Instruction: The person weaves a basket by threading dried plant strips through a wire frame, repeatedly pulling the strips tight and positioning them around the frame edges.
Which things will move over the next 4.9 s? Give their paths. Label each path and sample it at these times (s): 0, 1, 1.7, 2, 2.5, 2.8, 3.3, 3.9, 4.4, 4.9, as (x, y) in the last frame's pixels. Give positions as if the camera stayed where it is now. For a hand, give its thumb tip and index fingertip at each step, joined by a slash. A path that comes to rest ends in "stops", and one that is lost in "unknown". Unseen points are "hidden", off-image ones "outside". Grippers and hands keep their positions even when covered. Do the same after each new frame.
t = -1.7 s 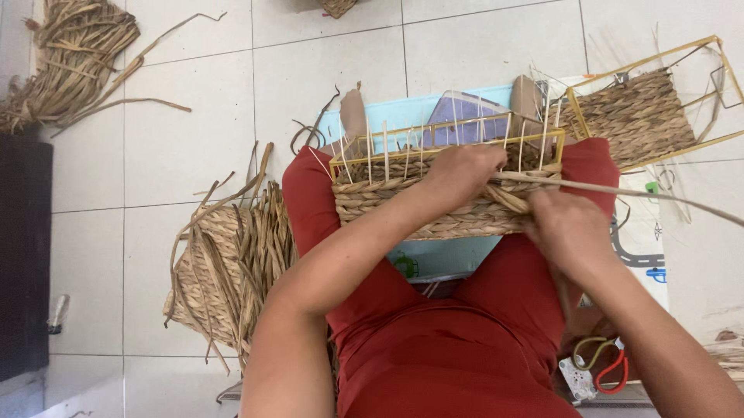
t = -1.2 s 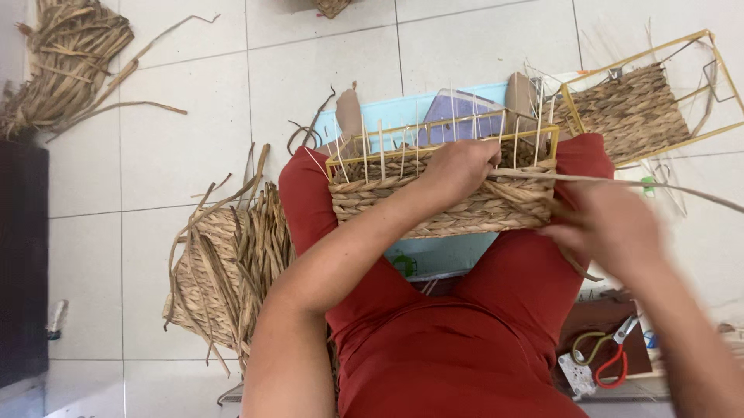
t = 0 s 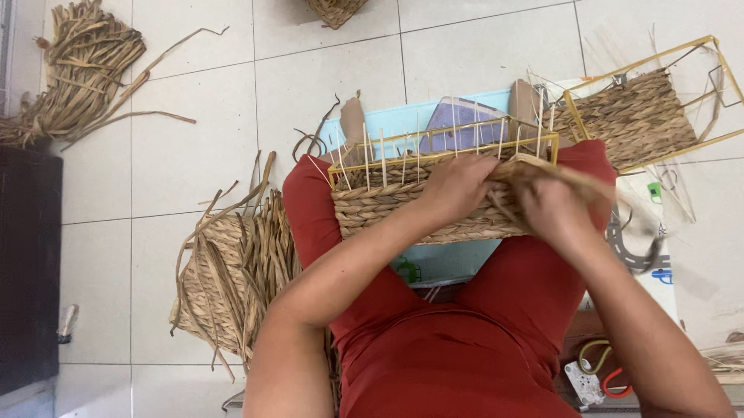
left hand: (491, 179)/(490, 182) (494, 166)/(486, 182) (504, 163)/(502, 170) (507, 166)/(511, 165) (513, 176)/(509, 180) (516, 179)/(510, 177) (517, 181)/(508, 180) (498, 173)/(499, 184) (506, 168)/(510, 157) (519, 168)/(513, 174)
right hand: (511, 187)/(511, 192) (524, 178)/(528, 172) (507, 219)/(524, 199) (574, 166)/(566, 154) (520, 185)/(528, 167) (530, 167)/(527, 165) (525, 166)/(516, 169) (541, 171)/(553, 151) (529, 196)/(545, 189) (535, 171)/(546, 167)

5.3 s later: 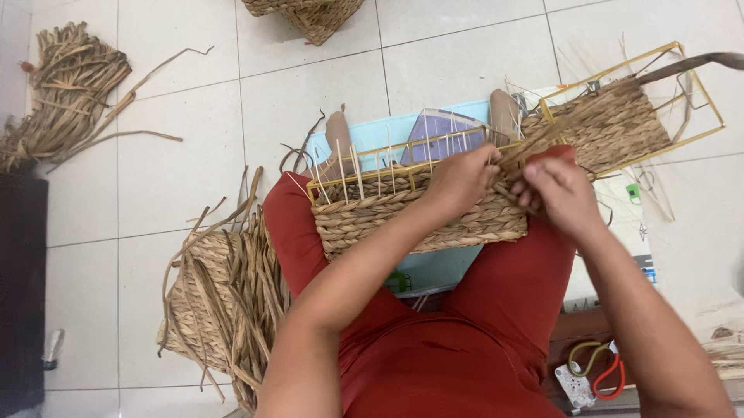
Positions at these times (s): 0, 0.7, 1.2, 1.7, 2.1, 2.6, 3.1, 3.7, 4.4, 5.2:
left hand: (501, 170)/(498, 176) (511, 166)/(500, 164) (515, 169)/(513, 155) (527, 179)/(518, 174) (520, 174)/(515, 171) (518, 174)/(518, 167) (510, 180)/(511, 173) (513, 174)/(514, 176) (515, 182)/(522, 177) (524, 163)/(524, 154)
right hand: (522, 175)/(513, 180) (528, 176)/(524, 160) (532, 206)/(540, 190) (540, 170)/(544, 168) (536, 195)/(543, 193) (534, 197)/(533, 186) (530, 158)/(531, 157) (537, 161)/(532, 153) (537, 165)/(535, 162) (584, 162)/(577, 163)

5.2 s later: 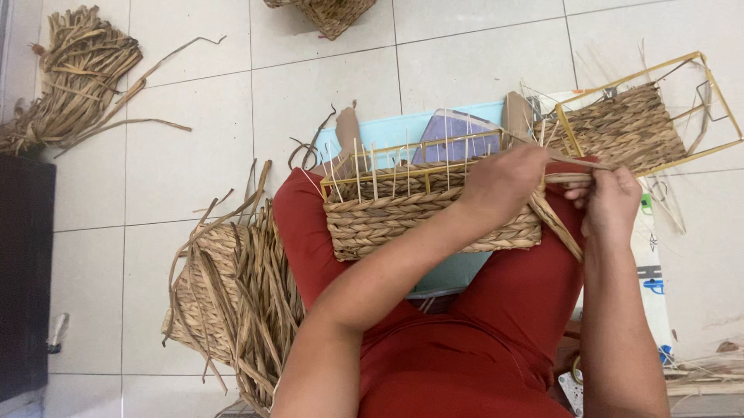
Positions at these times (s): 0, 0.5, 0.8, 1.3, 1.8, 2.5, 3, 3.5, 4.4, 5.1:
woven basket with yellow wire frame: (432, 197) (432, 198) (427, 196) (435, 195) (455, 167) (454, 167) (459, 165) stops
left hand: (539, 166)/(540, 156) (558, 167)/(557, 171) (561, 167)/(556, 174) (497, 157)/(489, 159) (402, 205)/(400, 203) (387, 217)/(394, 209) (396, 202)/(395, 199) (395, 202)/(394, 197) (409, 207)/(408, 197) (420, 191)/(415, 190)
right hand: (598, 167)/(591, 167) (642, 166)/(629, 172) (549, 239)/(555, 232) (565, 125)/(555, 135) (549, 150)/(545, 153) (547, 173)/(538, 169) (421, 231)/(414, 218) (402, 239)/(401, 239) (451, 204)/(453, 182) (407, 261)/(413, 261)

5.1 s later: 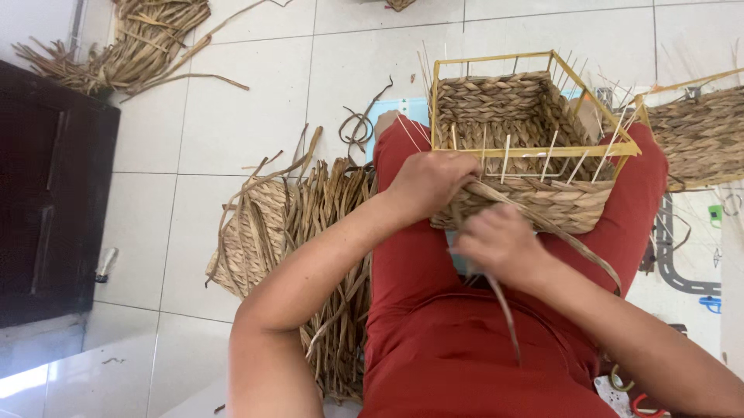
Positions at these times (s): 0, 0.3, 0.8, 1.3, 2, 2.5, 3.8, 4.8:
woven basket with yellow wire frame: (523, 142) (524, 142) (522, 143) (518, 144) (521, 142) (517, 140) (512, 137) (494, 137)
left hand: (478, 170)/(471, 170) (477, 176)/(481, 179) (473, 176)/(472, 167) (459, 177)/(453, 171) (474, 184)/(478, 168) (473, 169)/(477, 165) (319, 168)/(321, 162) (342, 216)/(329, 213)
right hand: (454, 243)/(460, 243) (514, 161)/(516, 175) (457, 205)/(444, 201) (457, 211)/(453, 208) (495, 174)/(490, 164) (489, 207)/(487, 200) (598, 190)/(597, 183) (489, 229)/(495, 218)

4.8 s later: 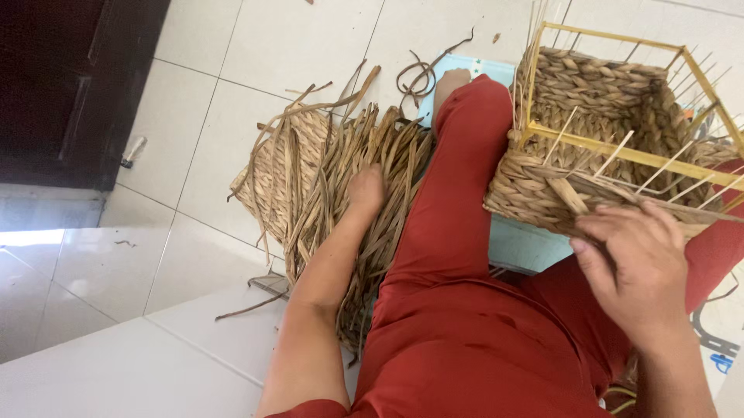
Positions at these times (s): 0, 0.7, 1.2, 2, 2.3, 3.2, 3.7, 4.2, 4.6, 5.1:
long pale dried plant strip: hidden (522, 217) (515, 231) (457, 278) stops
long brown dried plant strip: hidden hidden hidden hidden hidden hidden (523, 222) (644, 257) (588, 251) (621, 268)
left hand: (390, 181)/(377, 174) (434, 171)/(436, 169) (358, 138)/(375, 135) (338, 167)/(336, 164) (368, 158)/(370, 154) (388, 173)/(389, 169) (438, 180)/(438, 165) (477, 196)/(477, 186) (552, 239)/(551, 231) (564, 182)/(569, 165)
right hand: (574, 239)/(585, 229) (588, 249)/(585, 245) (668, 277)/(671, 274) (531, 306)/(534, 273) (520, 303)/(522, 270) (467, 260)/(465, 244) (606, 268)/(594, 264) unknown

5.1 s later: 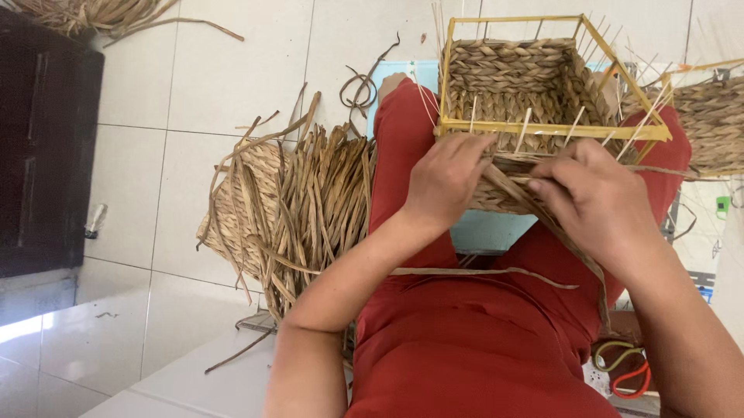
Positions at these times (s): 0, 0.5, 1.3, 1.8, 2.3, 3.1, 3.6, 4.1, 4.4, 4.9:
long brown dried plant strip: (558, 230) (621, 208) (571, 150) (594, 203) (557, 170) (621, 224) (594, 152) (611, 119) (606, 141) (605, 151)
left hand: (491, 161)/(491, 144) (485, 175)/(490, 171) (517, 175)/(518, 160) (501, 169)/(504, 164) (514, 173)/(515, 165) (524, 165)/(528, 150) (525, 173)/(526, 164) (525, 166)/(529, 155) (521, 172)/(526, 160) (512, 174)/(526, 164)
right hand: (536, 186)/(539, 175) (501, 166)/(513, 162) (588, 164)/(592, 165) (521, 169)/(521, 172) (567, 177)/(571, 159) (539, 212)/(548, 207) (608, 159)/(623, 160) (526, 215)/(530, 209) (537, 184)/(535, 171) (542, 191)/(549, 171)

